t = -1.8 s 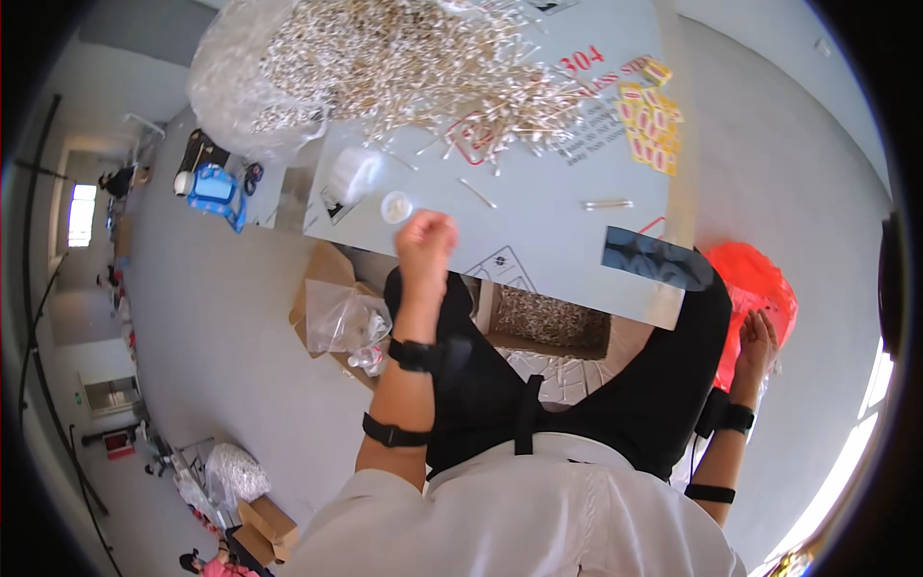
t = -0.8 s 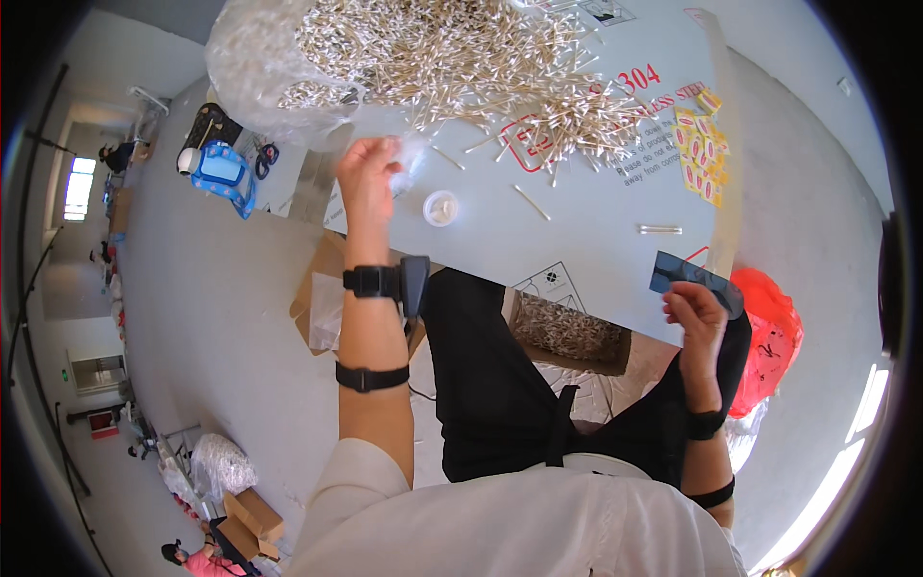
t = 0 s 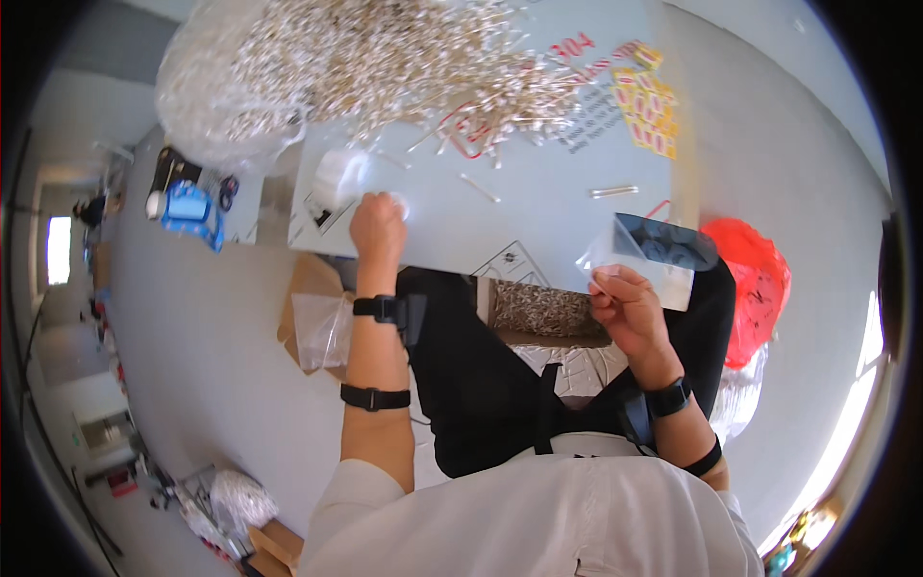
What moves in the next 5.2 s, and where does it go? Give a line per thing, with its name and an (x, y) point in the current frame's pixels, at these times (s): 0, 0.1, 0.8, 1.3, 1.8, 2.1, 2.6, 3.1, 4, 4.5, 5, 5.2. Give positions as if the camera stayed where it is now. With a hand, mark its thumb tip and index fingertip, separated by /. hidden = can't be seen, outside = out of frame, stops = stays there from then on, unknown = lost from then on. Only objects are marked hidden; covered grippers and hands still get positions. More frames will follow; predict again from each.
small clear plastic bag: (606, 248) (605, 252) (653, 269) (673, 293) (700, 301) (704, 301) (718, 300) (735, 249) (728, 259) (704, 254) stops
left hand: (392, 208)/(390, 207) (390, 208)/(390, 210) (613, 289)/(612, 285) (635, 300)/(623, 309) (665, 308)/(655, 311) (673, 309)/(663, 311) (672, 288)/(684, 288) (715, 230)/(719, 229) (699, 235)/(705, 234) (677, 228)/(672, 224) (633, 208)/(630, 200) (586, 194)/(583, 188)
right hand: (601, 274)/(598, 275) (600, 274)/(597, 276) (617, 280)/(624, 275) (687, 291)/(689, 284) (675, 300)/(670, 308) (673, 299)/(669, 307) (671, 308)/(676, 309) (714, 255)/(707, 257) (694, 261)/(693, 262) (658, 262)/(659, 270) (673, 285)/(680, 297) (662, 253)/(670, 251)

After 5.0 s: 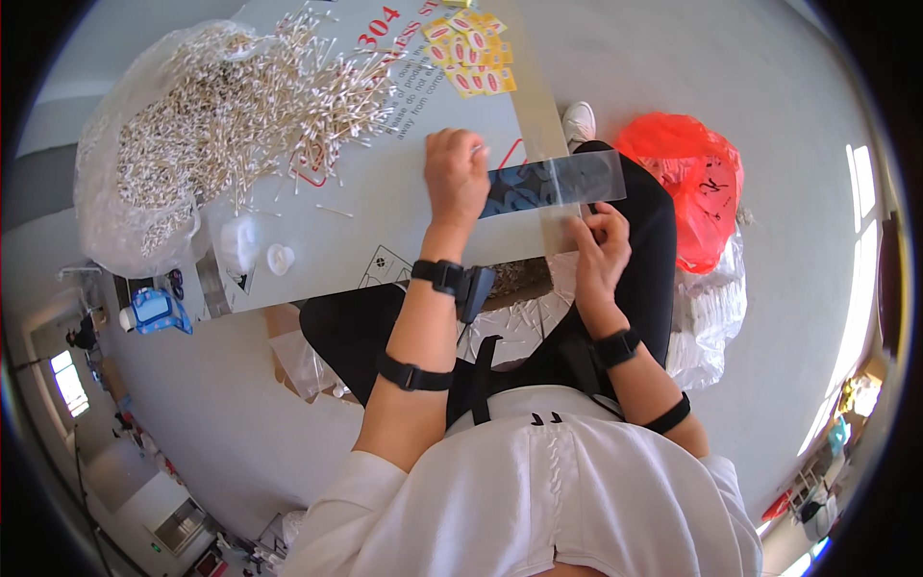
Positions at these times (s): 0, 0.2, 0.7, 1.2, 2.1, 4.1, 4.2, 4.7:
small bunch of cotton swabs: (451, 156) (450, 155) (435, 210) (428, 205) (427, 201) (400, 203) stops
left hand: (493, 157)/(483, 151) (438, 165)/(429, 162) (363, 167)/(347, 168) (340, 168)/(333, 171) (368, 159)/(369, 142) (401, 156)/(396, 160) (394, 151)/(391, 155) (437, 286)/(437, 285)
right hand: (573, 219)/(587, 228) (538, 193)/(546, 188) (469, 202)/(468, 197) (469, 201)/(468, 196) (471, 206)/(471, 197) (468, 203)/(467, 192) stops

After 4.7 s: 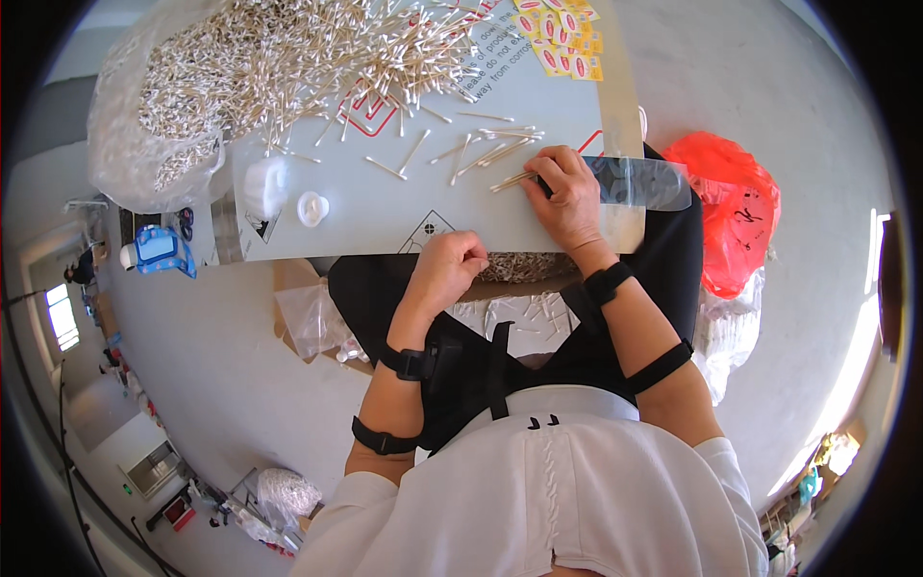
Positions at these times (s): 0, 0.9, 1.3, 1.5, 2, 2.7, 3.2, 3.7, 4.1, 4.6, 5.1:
small bunch of cotton swabs: (505, 162) (509, 147) (530, 144) (543, 144) (521, 149) stops
left hand: (482, 264)/(482, 262) (456, 165)/(453, 161) (509, 159)/(506, 151) (510, 163)/(504, 142) (535, 162)/(527, 114) (536, 173)/(517, 120) (496, 183)/(469, 134) (504, 193)/(474, 150) (503, 193)/(472, 154) (501, 168)/(484, 131) (473, 233)/(469, 226)
right hand: (531, 183)/(533, 171) (530, 146)/(534, 123) (557, 138)/(556, 130) (621, 140)/(626, 133) (619, 188)/(630, 191) (549, 186)/(550, 199) (553, 273)/(554, 276) (581, 311)/(579, 314) (555, 329)/(551, 331) (540, 276)/(535, 275) (537, 295)/(527, 291)

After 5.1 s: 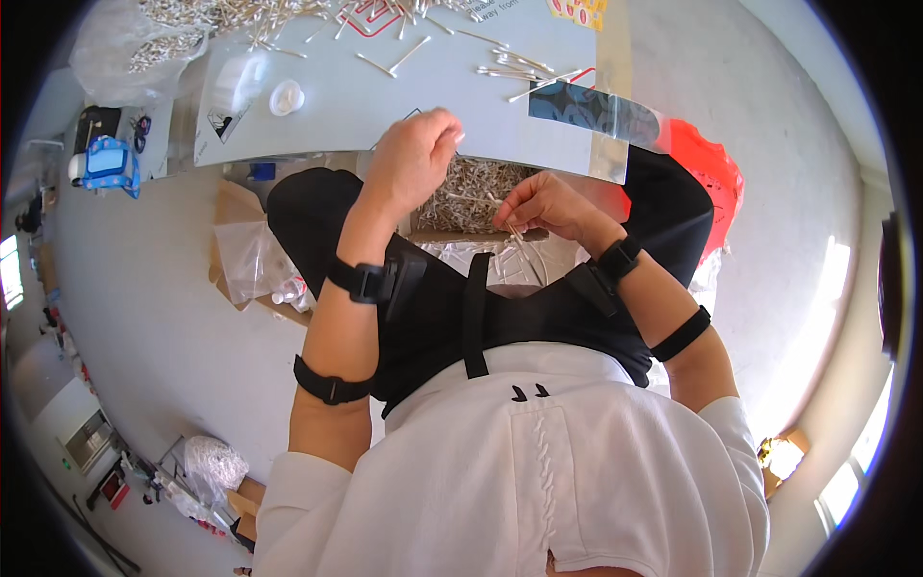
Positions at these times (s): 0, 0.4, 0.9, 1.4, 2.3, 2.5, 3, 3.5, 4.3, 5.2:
wooden cotton swab: (519, 242) (503, 219) (475, 181) (470, 174) (511, 175) (506, 178) (510, 186) (517, 183) (529, 155) (514, 159)
wooden cotton swab: (529, 260) (522, 250) (488, 205) (506, 195) (522, 185) (525, 180) (527, 185) (521, 174) (534, 157) (522, 159)
left hand: (457, 135)/(452, 131) (473, 184)/(477, 178) (449, 174)/(452, 174) (444, 166)/(449, 165) (510, 160)/(504, 159) (508, 161)/(502, 159) (513, 158)/(515, 163) (526, 165)/(520, 164) (530, 168)/(523, 161) (488, 126)/(491, 143)
right hand: (509, 222)/(498, 218) (501, 212)/(488, 204) (500, 194)/(488, 183) (504, 177)/(487, 171) (518, 159)/(497, 163) (529, 157)/(504, 152) (535, 160)/(516, 154) (525, 171)/(519, 162) (545, 171)/(545, 150) (530, 189)/(534, 158)

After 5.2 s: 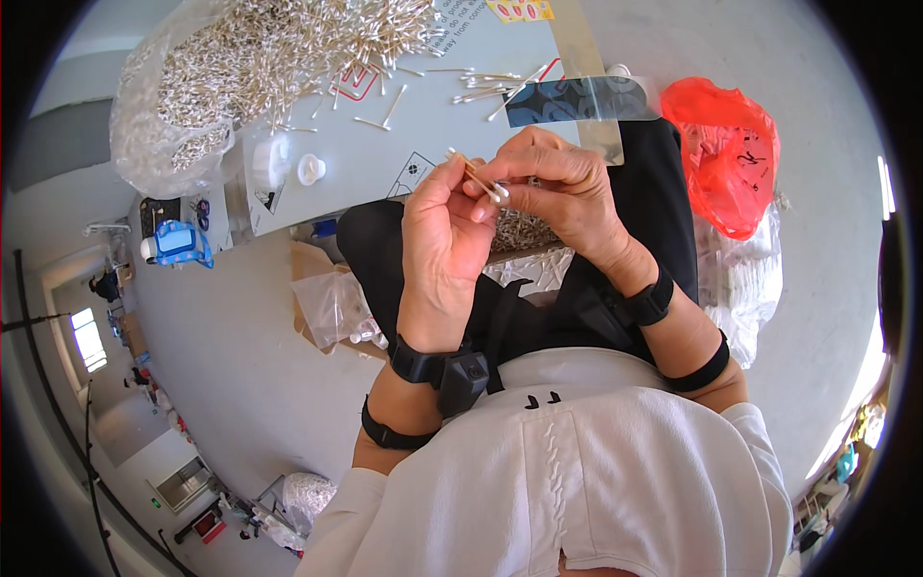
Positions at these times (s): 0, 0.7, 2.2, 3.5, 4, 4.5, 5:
small bunch of cotton swabs: (489, 88) (489, 88) (497, 89) (513, 99) (511, 99) (518, 96) (500, 96)
left hand: (448, 155)/(454, 169) (467, 153)/(465, 158) (508, 131)/(483, 96) unknown
right hand: (498, 200)/(481, 173) (511, 176)/(510, 171) (534, 64)/(535, 61) (550, 93)/(551, 85) (527, 88)/(529, 84) (529, 80)/(537, 82) (548, 171)/(549, 167)

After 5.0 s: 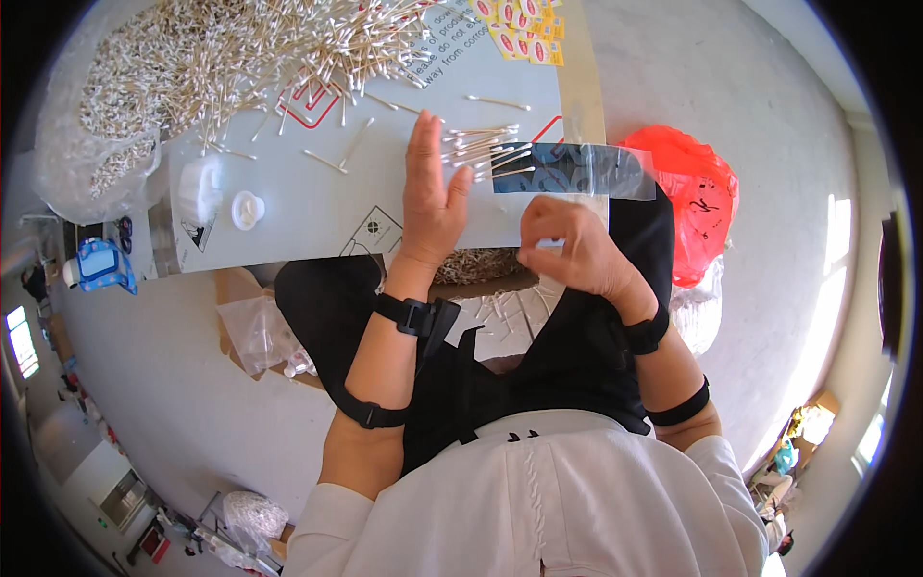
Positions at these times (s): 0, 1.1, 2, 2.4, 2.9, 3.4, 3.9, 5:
small bunch of cotton swabs: (486, 150) (500, 150) (503, 150) (514, 154) (509, 163) (507, 171) (517, 169) (507, 172)
left hand: (479, 168)/(444, 116) (458, 129)/(456, 101) (485, 126)/(486, 115) (492, 140)/(502, 123) (464, 135)/(462, 109) (460, 141)/(453, 106) (522, 219)/(506, 148) (377, 143)/(375, 138)
right hand: (529, 247)/(531, 242) (544, 91)/(521, 77) (585, 109)/(558, 97) (574, 115)/(548, 101) (556, 128)/(533, 107) (550, 161)/(548, 154) (524, 176)/(535, 177) (538, 260)/(542, 262)

